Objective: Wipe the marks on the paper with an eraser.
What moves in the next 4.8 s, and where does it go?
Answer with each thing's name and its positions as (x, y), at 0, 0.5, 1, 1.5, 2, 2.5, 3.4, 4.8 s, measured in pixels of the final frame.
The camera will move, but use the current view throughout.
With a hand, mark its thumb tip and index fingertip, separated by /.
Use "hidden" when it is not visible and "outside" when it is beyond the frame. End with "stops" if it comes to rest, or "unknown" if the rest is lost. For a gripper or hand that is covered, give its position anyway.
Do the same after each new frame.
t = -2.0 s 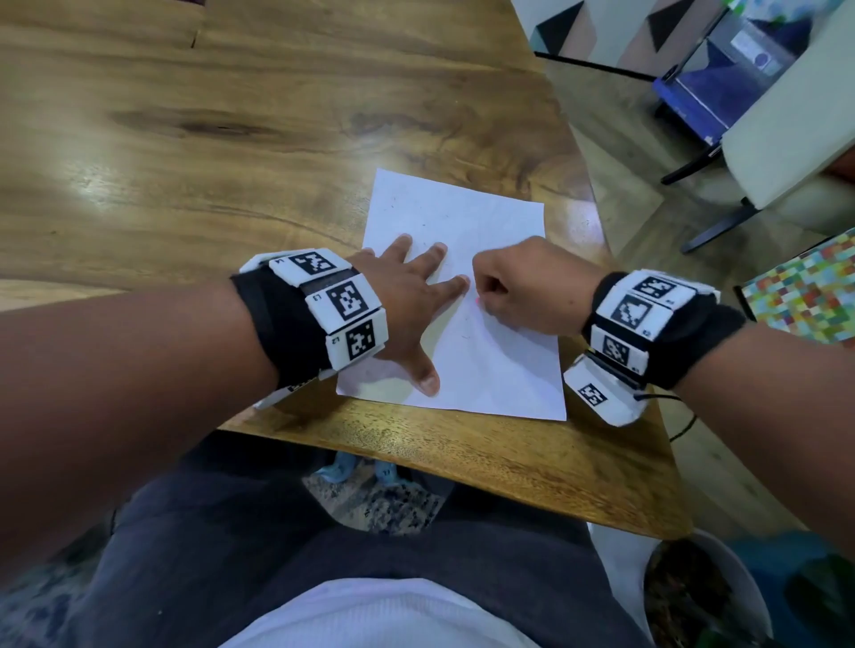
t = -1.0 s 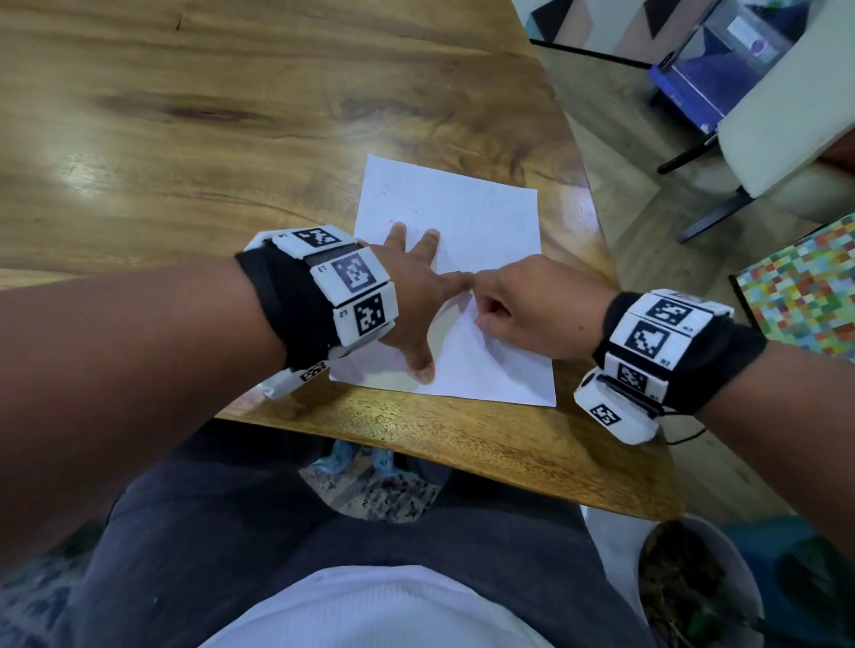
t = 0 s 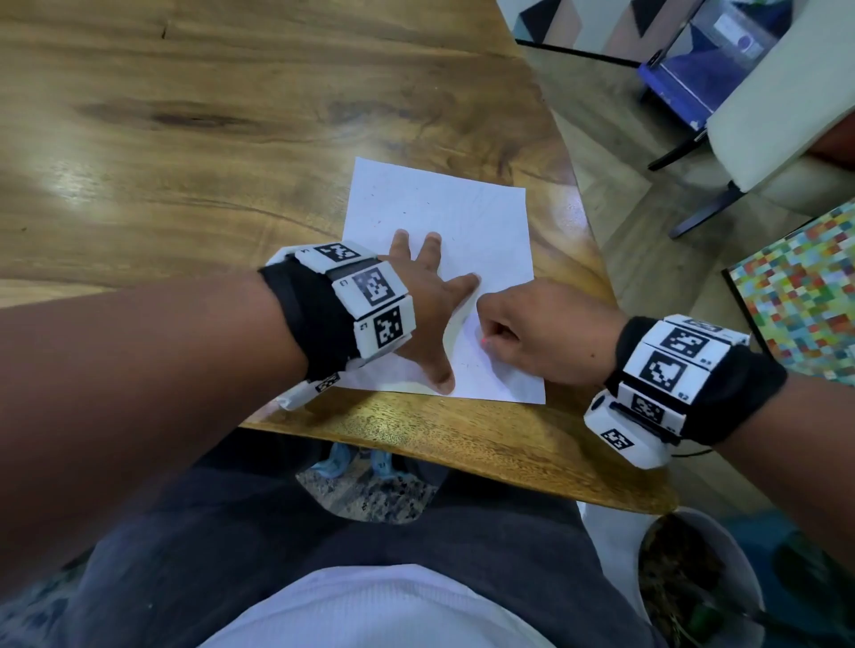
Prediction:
left hand: (453, 386)/(474, 266) (462, 396)/(474, 269) (463, 393)/(474, 267) (464, 393)/(475, 266) (465, 392)/(476, 265) (464, 394)/(465, 258) (464, 393)/(457, 256) (458, 400)/(455, 263)
right hand: (484, 332)/(503, 339) (511, 347)/(524, 353) (527, 340)/(539, 346) (535, 327)/(545, 333) (518, 316)/(524, 321) (493, 278)/(501, 287) (467, 332)/(482, 334) (477, 254)/(484, 259)

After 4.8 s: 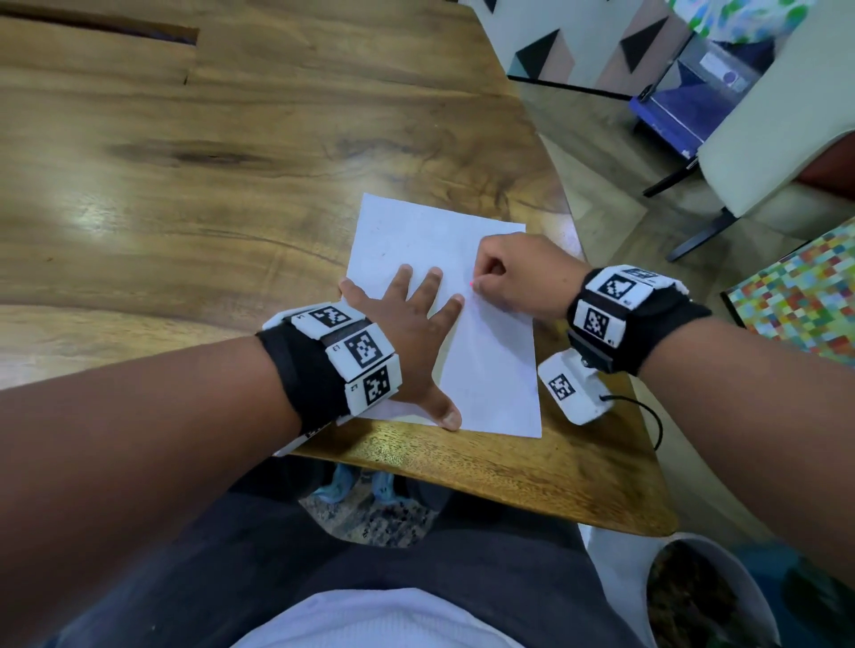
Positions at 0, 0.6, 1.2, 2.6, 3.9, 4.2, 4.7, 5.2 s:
white paper sheet: (441, 317) (435, 336) (432, 341) stops
left hand: (459, 422)/(456, 290) (440, 384)/(429, 266) (437, 390)/(432, 267) stops
right hand: (476, 281)/(483, 285) (467, 330)/(472, 330) (465, 284)/(471, 289) (461, 257)/(466, 266) (438, 215)/(433, 222) (466, 245)/(472, 252) (462, 278)/(468, 284) (469, 274)/(475, 282)

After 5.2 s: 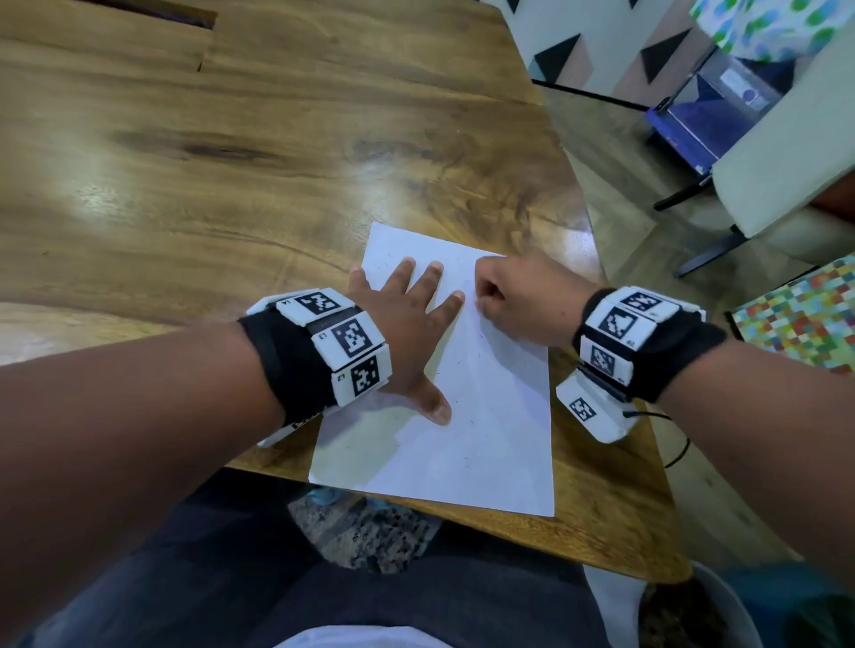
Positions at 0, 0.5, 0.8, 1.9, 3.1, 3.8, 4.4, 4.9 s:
left hand: (448, 415)/(454, 285) (448, 413)/(454, 286) (448, 414)/(456, 285) (448, 413)/(457, 286) (449, 415)/(476, 303) (450, 413)/(478, 303) (446, 415)/(469, 294) (447, 415)/(470, 293)
right hand: (487, 291)/(492, 300) (494, 284)/(497, 294) (508, 271)/(513, 282) (500, 304)/(507, 312) (514, 267)/(514, 278) (496, 255)/(495, 266) (476, 355)/(480, 358) (475, 367)/(482, 372)

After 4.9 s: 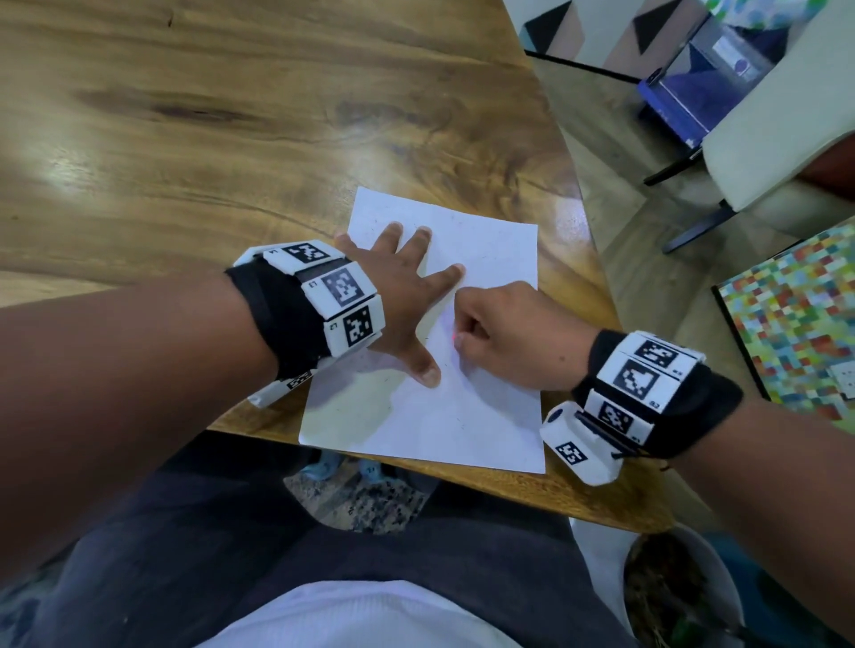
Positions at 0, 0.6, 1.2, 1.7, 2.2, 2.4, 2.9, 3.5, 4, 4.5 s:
small pink eraser: (454, 334) (464, 335) (470, 327) hidden hidden hidden hidden hidden hidden (507, 359)
left hand: (436, 379)/(458, 259) (437, 378)/(471, 261) (439, 379)/(480, 264) (439, 380)/(480, 261) (439, 381)/(479, 261) (438, 379)/(479, 261) (437, 380)/(477, 261) (436, 383)/(474, 271) (461, 395)/(473, 273) (462, 396)/(503, 282)
right hand: (463, 331)/(470, 336) (473, 328)/(480, 333) (477, 316)/(483, 321) (487, 321)/(499, 327) (489, 329)/(498, 335) (508, 297)/(520, 303) (493, 323)/(502, 330) (488, 275)/(494, 283) (491, 333)/(501, 338) (510, 348)/(523, 357)

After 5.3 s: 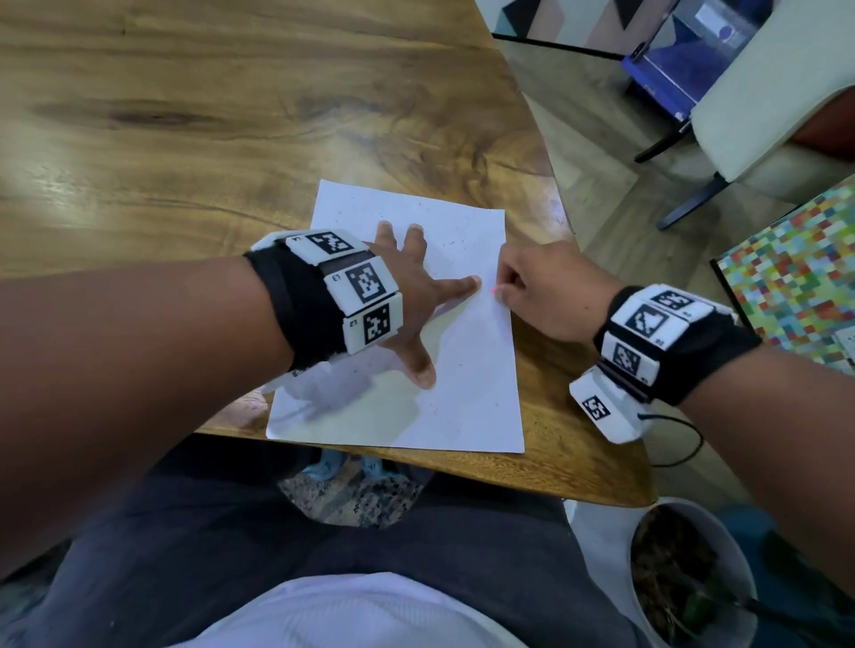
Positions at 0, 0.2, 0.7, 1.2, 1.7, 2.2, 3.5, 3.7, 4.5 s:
white paper sheet: (403, 313) (405, 314) (404, 313) (404, 312) (404, 311) (403, 297) stops
small pink eraser: (496, 291) (497, 296) (478, 294) (482, 291) (486, 289) hidden hidden hidden (493, 408)
left hand: (437, 382)/(479, 268) (436, 382)/(478, 268) (434, 383)/(475, 268) (434, 380)/(457, 267) (435, 373)/(453, 264) (434, 378)/(463, 277) (429, 399)/(470, 281) (429, 397)/(467, 281) (467, 403)/(467, 296)
right hand: (498, 285)/(506, 291) (501, 287)/(509, 295) (484, 290)/(492, 296) (478, 287)/(485, 291) (490, 282)/(499, 288) (491, 292)/(500, 296) (471, 386)/(482, 393) (506, 328)/(513, 335) (495, 406)/(507, 411)

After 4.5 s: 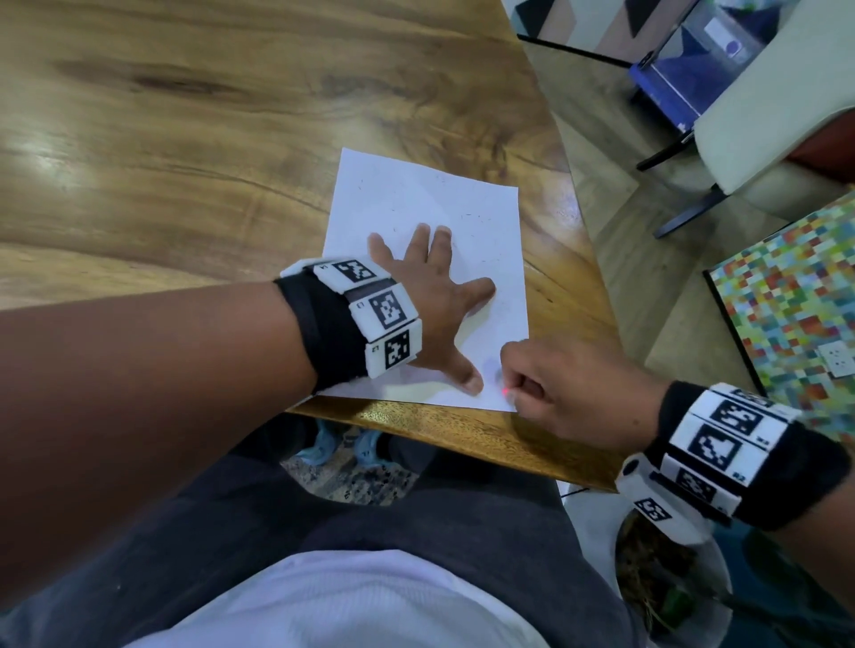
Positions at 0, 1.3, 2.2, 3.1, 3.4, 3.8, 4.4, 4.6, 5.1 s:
small pink eraser: (506, 391) (446, 390) hidden (419, 347) (429, 307) (440, 261) (454, 201) (458, 184) (457, 176)
left hand: (480, 387)/(482, 283) (426, 398)/(475, 273) (397, 377)/(437, 251) (392, 375)/(421, 241) (392, 374)/(424, 241) (392, 375)/(418, 238) (391, 374)/(411, 232) stops
right hand: (508, 390)/(521, 395) (448, 382)/(462, 383) (495, 270)/(505, 276) (425, 338)/(438, 341) (449, 260)/(456, 265) (436, 255)/(444, 260) (467, 203)/(472, 214) (479, 173)/(477, 188) (473, 165)/(474, 183)

